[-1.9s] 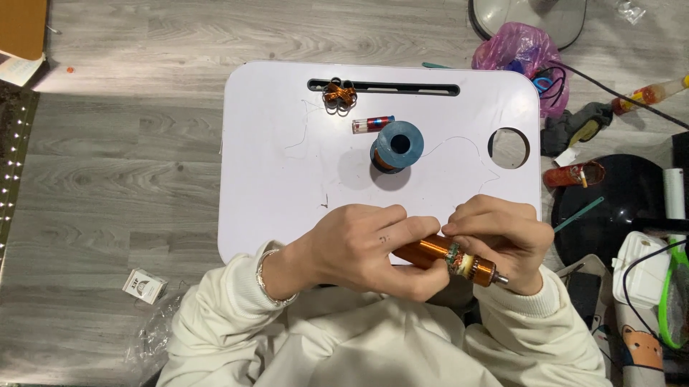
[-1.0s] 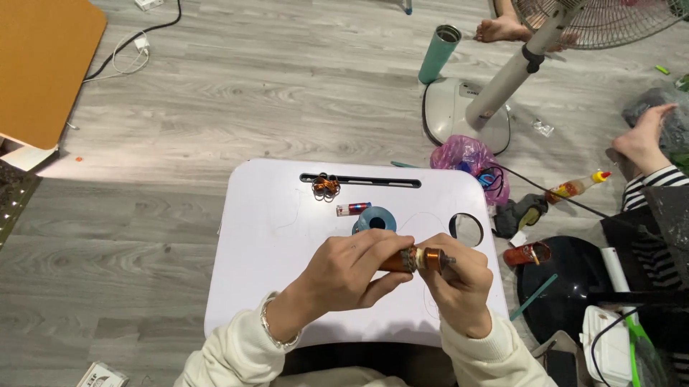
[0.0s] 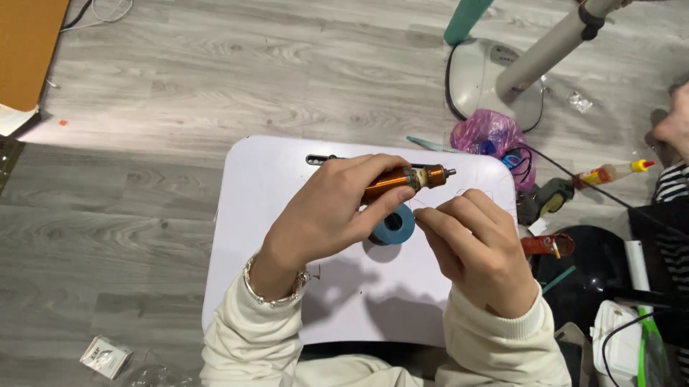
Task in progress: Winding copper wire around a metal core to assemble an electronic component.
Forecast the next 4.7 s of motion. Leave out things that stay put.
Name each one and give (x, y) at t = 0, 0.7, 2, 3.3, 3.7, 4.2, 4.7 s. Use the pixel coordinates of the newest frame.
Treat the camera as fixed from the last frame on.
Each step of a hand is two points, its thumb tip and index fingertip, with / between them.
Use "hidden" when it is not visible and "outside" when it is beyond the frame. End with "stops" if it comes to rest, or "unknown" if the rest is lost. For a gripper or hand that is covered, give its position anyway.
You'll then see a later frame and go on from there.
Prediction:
copper-wound metal core: (401, 182) (405, 184) (427, 257) (434, 253) (433, 255) (428, 255) (418, 225)
thin copper wire strand: (418, 206) (424, 204) (437, 210) (431, 207) (425, 203) (441, 209) (446, 266)
left hand: (407, 191)/(407, 177) (416, 195)/(417, 176) (423, 275)/(425, 243) (431, 272)/(434, 241) (425, 274)/(431, 239) (417, 271)/(429, 242) (418, 246)/(420, 214)
right hand: (422, 219)/(420, 214) (434, 218)/(428, 212) (449, 249)/(442, 242) (467, 239)/(458, 242) (455, 230)/(452, 234) (465, 243)/(457, 243) (472, 267)/(466, 260)

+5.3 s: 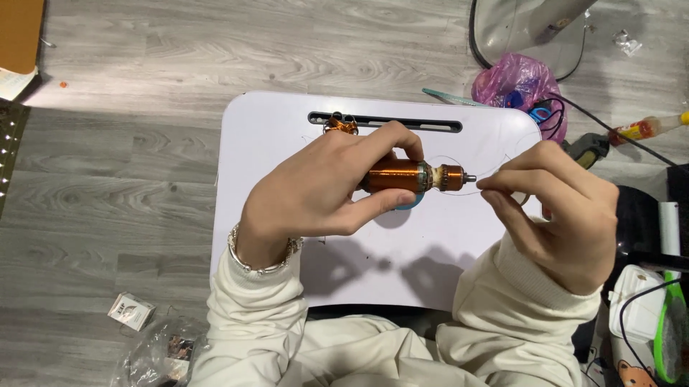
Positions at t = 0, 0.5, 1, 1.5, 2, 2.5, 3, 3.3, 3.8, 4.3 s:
copper-wound metal core: (411, 176) (412, 173) (424, 188) (437, 186) (438, 187) (438, 192) (440, 184) (419, 160) (423, 148) (417, 146)
thin copper wire strand: (465, 193) (457, 202) (457, 202) hidden hidden hidden hidden hidden (439, 207) (446, 210)
left hand: (408, 196)/(412, 161) (413, 196)/(414, 157) (425, 208)/(424, 171) (428, 206)/(434, 165) (433, 208)/(444, 171) (432, 208)/(438, 173) (435, 198)/(437, 183) (423, 180)/(418, 146) (430, 165)/(419, 134) (426, 155)/(415, 130)
right hand: (484, 182)/(486, 183) (462, 203)/(479, 135) (433, 202)/(436, 164) (433, 205)/(440, 163) (438, 206)/(446, 167) (439, 208)/(443, 168) (438, 200)/(441, 167) (454, 175)/(445, 181) (441, 172)/(441, 172) (447, 172)/(444, 172)

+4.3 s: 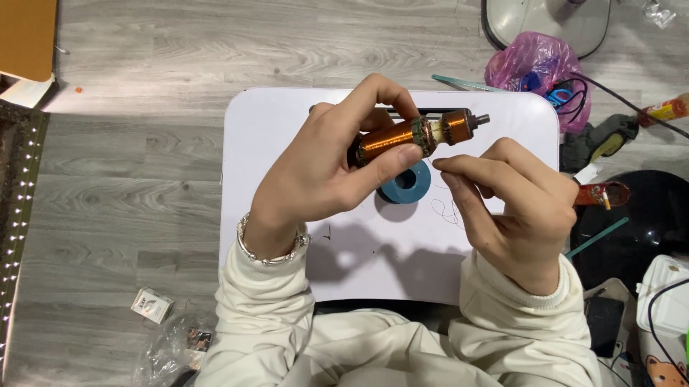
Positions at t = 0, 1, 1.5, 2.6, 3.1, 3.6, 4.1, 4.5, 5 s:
copper-wound metal core: (409, 137) (409, 160) (423, 169) (431, 175) (442, 206) (451, 224) (450, 197) (455, 167) (458, 183)
thin copper wire strand: (444, 204) (442, 188) (448, 198) (454, 214) (460, 180) (454, 171) (466, 153) (467, 172) (467, 195)
left hand: (418, 147)/(407, 119) (423, 163)/(415, 155) (427, 187)/(412, 155) (433, 189)/(424, 159) (435, 222)/(441, 179) (434, 238)/(463, 202) (447, 204)/(456, 179) (457, 166)/(455, 150) (460, 185)/(460, 146)
right hand: (446, 162)/(443, 162) (441, 153)/(439, 152) (450, 148)/(448, 148) (449, 165)/(454, 159) (467, 179)/(462, 181) (468, 190)/(462, 194) (510, 158)/(481, 136) (466, 175)/(470, 142) (529, 165)/(462, 146)

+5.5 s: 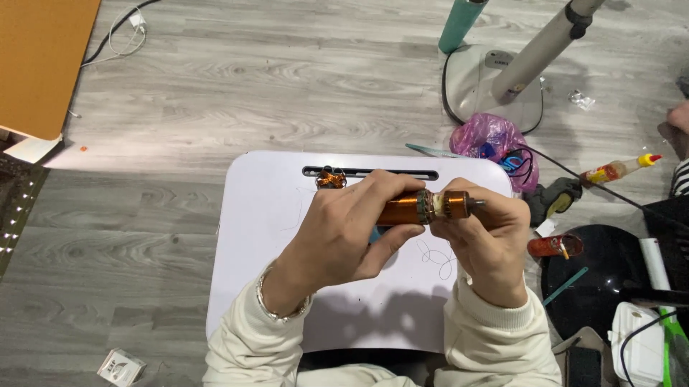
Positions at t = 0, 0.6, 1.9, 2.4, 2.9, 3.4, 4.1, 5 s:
copper-wound metal core: (416, 207) (411, 185) (410, 227) (411, 229) (412, 239) (411, 248) (413, 246) (407, 250)
thin copper wire strand: (436, 256) (448, 223) (447, 190) (431, 212) (437, 225) (438, 213) (434, 221) (427, 269)
left hand: (420, 225)/(414, 186) (413, 200)/(411, 170) (414, 239)/(415, 211) (416, 245)/(415, 215) (411, 253)/(415, 224) (410, 263)/(416, 235) (409, 258)/(421, 230) (410, 261)/(410, 245)
right hand: (460, 211)/(446, 212) (433, 202)/(434, 198) (430, 223)/(435, 218) (444, 233)/(437, 213) (453, 228)/(450, 215) (445, 197)/(447, 192) (446, 227)/(437, 206) (430, 259)/(420, 254)

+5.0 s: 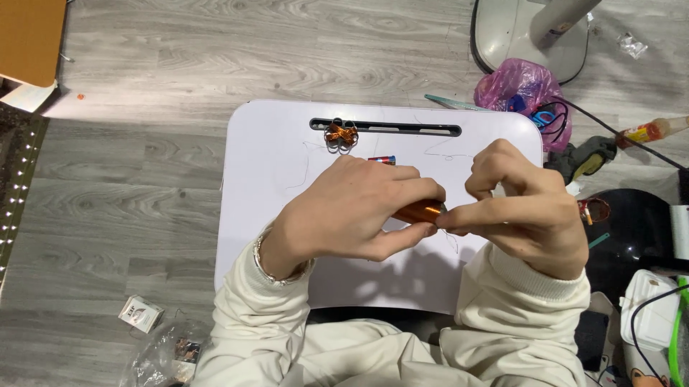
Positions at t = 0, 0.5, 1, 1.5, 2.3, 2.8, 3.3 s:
copper-wound metal core: (426, 212) (429, 180) (430, 184) (428, 185) (432, 162) (433, 155) (423, 199)
thin copper wire strand: (450, 234) (450, 189) (448, 197) hidden hidden hidden hidden
left hand: (430, 224)/(430, 207) (435, 189)/(433, 162) (437, 197)/(437, 166) (432, 196)/(433, 170) (439, 175)/(432, 144) (437, 164)/(428, 147) (427, 215)/(438, 193)
right hand: (453, 223)/(442, 217) (444, 192)/(457, 179) (455, 209)/(457, 190) (455, 202)/(463, 187) (476, 166)/(469, 159) (479, 154)/(474, 151) (462, 199)/(448, 194)

